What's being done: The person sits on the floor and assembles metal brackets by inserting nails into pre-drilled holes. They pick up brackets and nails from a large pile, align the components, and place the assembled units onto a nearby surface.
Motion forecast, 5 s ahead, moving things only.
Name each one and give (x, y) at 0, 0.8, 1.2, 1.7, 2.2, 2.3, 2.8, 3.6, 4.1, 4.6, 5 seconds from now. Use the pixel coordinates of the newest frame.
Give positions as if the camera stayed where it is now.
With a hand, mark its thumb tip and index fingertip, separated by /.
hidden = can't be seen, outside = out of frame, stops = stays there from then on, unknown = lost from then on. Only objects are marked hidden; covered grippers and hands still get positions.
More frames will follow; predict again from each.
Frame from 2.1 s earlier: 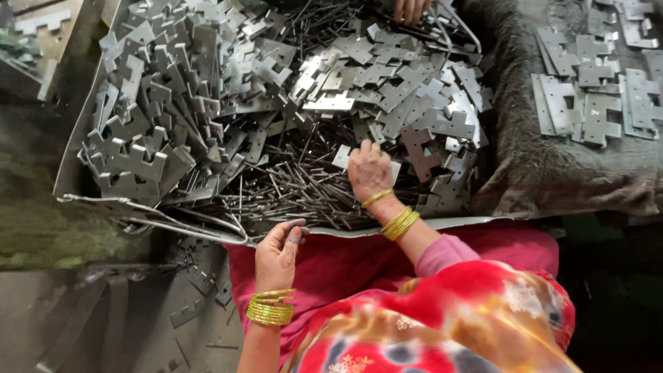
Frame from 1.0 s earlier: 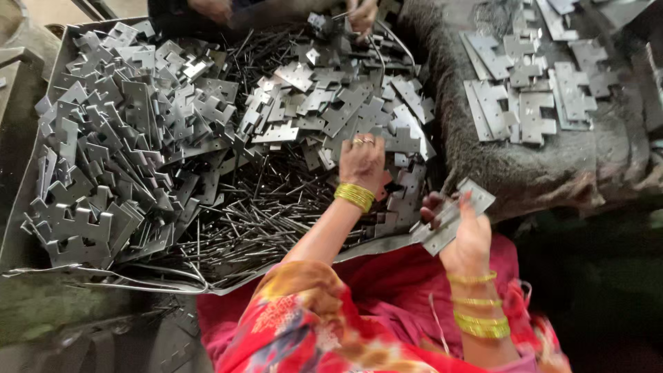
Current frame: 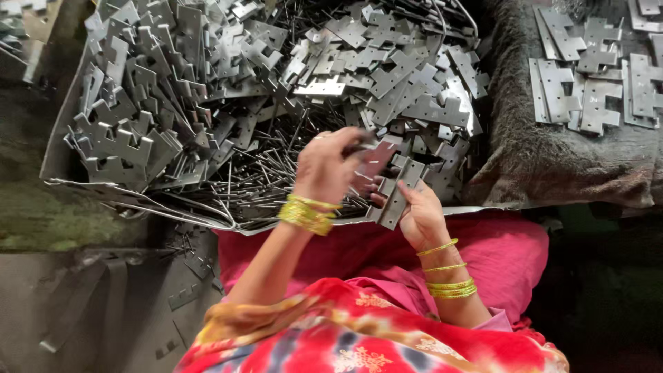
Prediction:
notched steel hinge leaf: (399, 193) (350, 202) (367, 160) (453, 141) (569, 124) (562, 87) hidden hidden hidden hidden hidden
narrow steel hinge leaf: (375, 159) (342, 205) (363, 163) (447, 142) (559, 125) (552, 89) hidden hidden hidden hidden hidden
notched steel hinge leaf: hidden hidden hidden hidden (291, 190) (296, 187) (290, 188) (323, 139) (390, 129) (440, 190) (429, 195)
left hand: (362, 156)/(364, 142) (336, 217)/(331, 210) (287, 117)/(284, 107) (274, 100)/(275, 101) (284, 196)/(277, 182) (291, 193)/(282, 179) (286, 192)/(279, 180) (296, 198)/(291, 185) (335, 151)/(334, 147) (368, 113)/(352, 100) (397, 93)/(377, 80)
right hand: (406, 179)/(394, 171) (356, 191)/(367, 154) (376, 176)/(381, 160) (453, 152)/(459, 149) (558, 133)/(582, 128) (550, 110)/(573, 104) (492, 81)/(509, 72) (329, 141)/(331, 143) (380, 143)/(385, 130) (431, 180)/(424, 175) (424, 190)/(417, 180)

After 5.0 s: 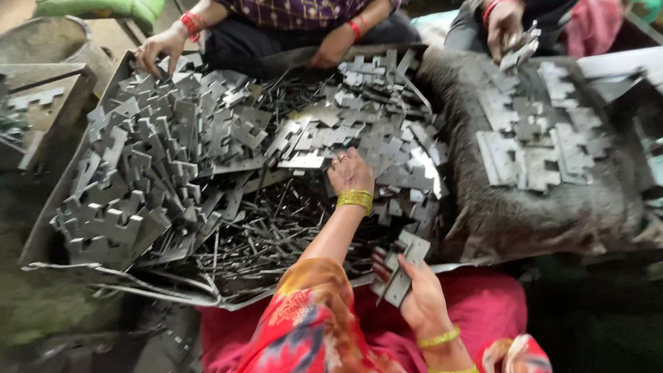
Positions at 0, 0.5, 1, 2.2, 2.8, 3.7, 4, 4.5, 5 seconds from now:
notched steel hinge leaf: (404, 267) (398, 265) (339, 275) (314, 252) stops
narrow steel hinge leaf: hidden (359, 179) (342, 268) hidden hidden hidden hidden hidden hidden
notched steel hinge leaf: hidden hidden hidden hidden hidden (161, 267) (293, 280) (400, 221) (383, 240)
left hand: (371, 165)/(352, 154) (351, 184)/(340, 178) (333, 274)/(328, 262) (307, 219)/(300, 212) (245, 212)/(236, 201) (202, 255)/(204, 238) (275, 298)/(263, 289) (332, 219)/(328, 216) (336, 189)/(329, 190)
right hand: (402, 258)/(394, 248) (394, 257)/(387, 244) (368, 252)/(353, 249) (363, 244)/(379, 228) (365, 248)/(374, 233) (360, 246)/(365, 239) (333, 270)/(313, 260) (386, 221)/(385, 220) (389, 254)/(394, 252)

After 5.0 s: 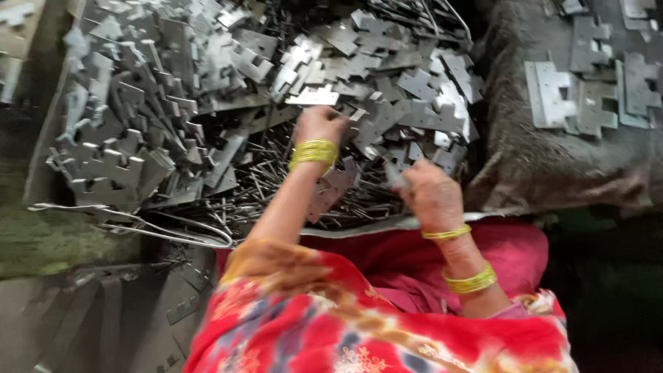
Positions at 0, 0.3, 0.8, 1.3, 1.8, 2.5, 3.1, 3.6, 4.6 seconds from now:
notched steel hinge leaf: (396, 174) (447, 176) (381, 205) (338, 227) (515, 111) hidden hidden hidden hidden
narrow steel hinge leaf: hidden (307, 147) (368, 207) (330, 230) (505, 114) hidden hidden hidden hidden
notched steel hinge leaf: hidden hidden hidden hidden hidden (317, 117) (361, 182) (455, 169) (355, 222)
steel nail: hidden hidden hidden hidden hidden hidden hidden (418, 181) (361, 186)
left hand: (348, 118)/(339, 120) (290, 152)/(289, 146) (361, 218)/(353, 206) (316, 233)/(323, 219) (246, 149)/(232, 140) (298, 115)/(280, 96) (301, 182)/(303, 177) (381, 133)/(369, 119) (354, 220)/(348, 206)
right hand: (401, 188)/(406, 186) (449, 159)/(441, 157) (388, 185)/(371, 182) (354, 230)/(345, 201) (507, 131)/(536, 112) (463, 87)/(472, 53) (374, 191)/(384, 186) (441, 183)/(448, 176) (377, 186)/(358, 184)

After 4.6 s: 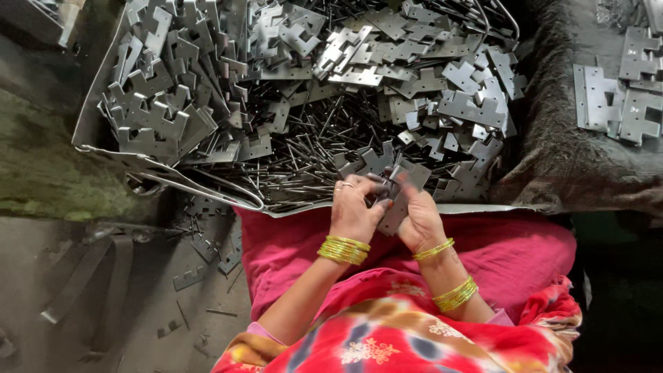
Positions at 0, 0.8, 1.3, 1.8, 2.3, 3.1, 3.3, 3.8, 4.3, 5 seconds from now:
notched steel hinge leaf: (404, 195) (461, 146) (587, 45) (627, 47) hidden hidden hidden hidden hidden hidden
narrow steel hinge leaf: (386, 189) (454, 150) (577, 47) (618, 47) hidden hidden hidden hidden hidden hidden
notched steel hinge leaf: hidden hidden (260, 144) (426, 179) (419, 153) (460, 191) (421, 193) (424, 198) (406, 194) (483, 174)
narrow steel hinge leaf: hidden hidden hidden hidden hidden (391, 124) (375, 130) (412, 212) (393, 192) (475, 177)
steel nail: hidden hidden hidden hidden hidden (439, 207) (403, 213) hidden hidden hidden
left hand: (385, 203)/(380, 190) (273, 137)/(267, 142) (262, 146)/(249, 135) (437, 143)/(429, 142) (357, 156)/(358, 157) (392, 133)/(378, 136) (360, 136)/(354, 133) (423, 177)/(425, 150) (392, 213)/(393, 189) (265, 129)/(264, 132)
right hand: (410, 172)/(390, 169) (469, 173)/(470, 159) (587, 61)/(619, 58) (404, 191)/(399, 177) (425, 148)/(427, 150) (466, 172)/(457, 172) (424, 177)/(414, 174) (440, 165)/(404, 175) (409, 172)/(400, 170) (493, 186)/(498, 176)

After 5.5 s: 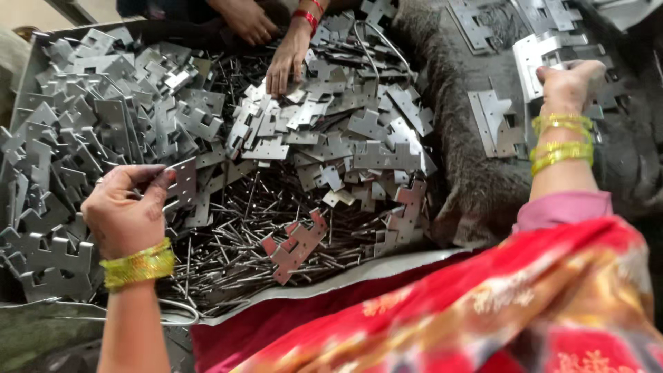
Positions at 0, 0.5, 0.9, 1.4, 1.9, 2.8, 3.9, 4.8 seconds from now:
notched steel hinge leaf: (181, 184) (297, 283) (280, 244) (308, 256) (355, 233) (345, 300) (325, 278) (308, 277)
narrow steel hinge leaf: hidden hidden hidden hidden hidden (257, 198) (245, 225) (202, 267)
narrow steel hinge leaf: hidden hidden hidden hidden (346, 191) (326, 234) stops
left hand: (168, 170)/(160, 172) (329, 205)/(327, 201) (212, 244)/(216, 236) (292, 217)/(291, 212) (349, 196)/(324, 190) (259, 205)/(246, 210) (255, 230)/(228, 212) (200, 253)/(195, 243)
right hand: (540, 70)/(575, 66) (359, 229)/(347, 220) (323, 218)/(342, 216) (353, 227)/(368, 221) (366, 233)/(376, 229) (403, 222)/(393, 222) (391, 193)/(376, 189) (360, 243)/(356, 237)

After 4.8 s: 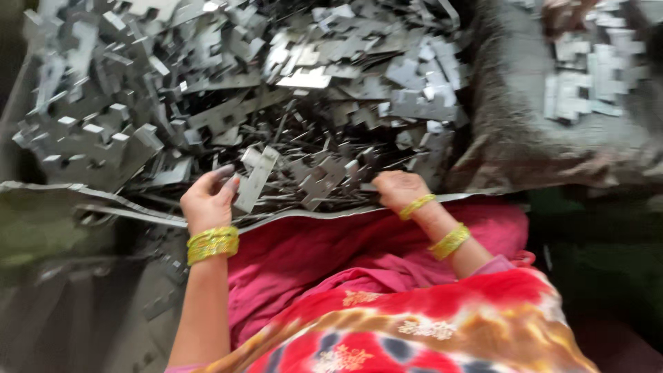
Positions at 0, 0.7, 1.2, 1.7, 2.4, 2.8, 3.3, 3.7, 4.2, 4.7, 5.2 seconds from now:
notched steel hinge leaf: (320, 177) (320, 177) (320, 177) (320, 177) (320, 177) (320, 177) (376, 161) (376, 118) (353, 122) (391, 147) (369, 167)
notched steel hinge leaf: (371, 186) (448, 110) (394, 165) (362, 216) (581, 38) (531, 61) (531, 61) (531, 61) (531, 61) hidden hidden
narrow steel hinge leaf: (256, 177) (301, 152) (375, 170) (353, 217) (569, 40) (524, 61) (524, 61) (524, 61) (524, 61) hidden hidden
narrow steel hinge leaf: hidden hidden hidden hidden hidden hidden (337, 181) (319, 171) (246, 202) (267, 200) (315, 171)
steel nail: hidden hidden hidden hidden hidden hidden hidden hidden hidden (378, 158) (362, 181)
left hand: (237, 177)/(231, 168) (272, 161)/(266, 151) (352, 167)/(351, 155) (355, 220)/(355, 213) (304, 172)/(300, 165) (299, 172)/(291, 167) (330, 176)/(324, 175) (302, 180)/(290, 181) (235, 205)/(230, 207) (254, 200)/(250, 203) (295, 173)/(291, 165)
right hand: (382, 193)/(379, 187) (406, 144)/(406, 139) (404, 150)/(376, 147) (383, 179)/(378, 162) (545, 81)/(577, 74) (475, 85)/(517, 75) (386, 148)/(374, 138) (371, 129)/(375, 129) (352, 128)/(363, 126) (394, 130)/(389, 123) (356, 159)/(355, 151)

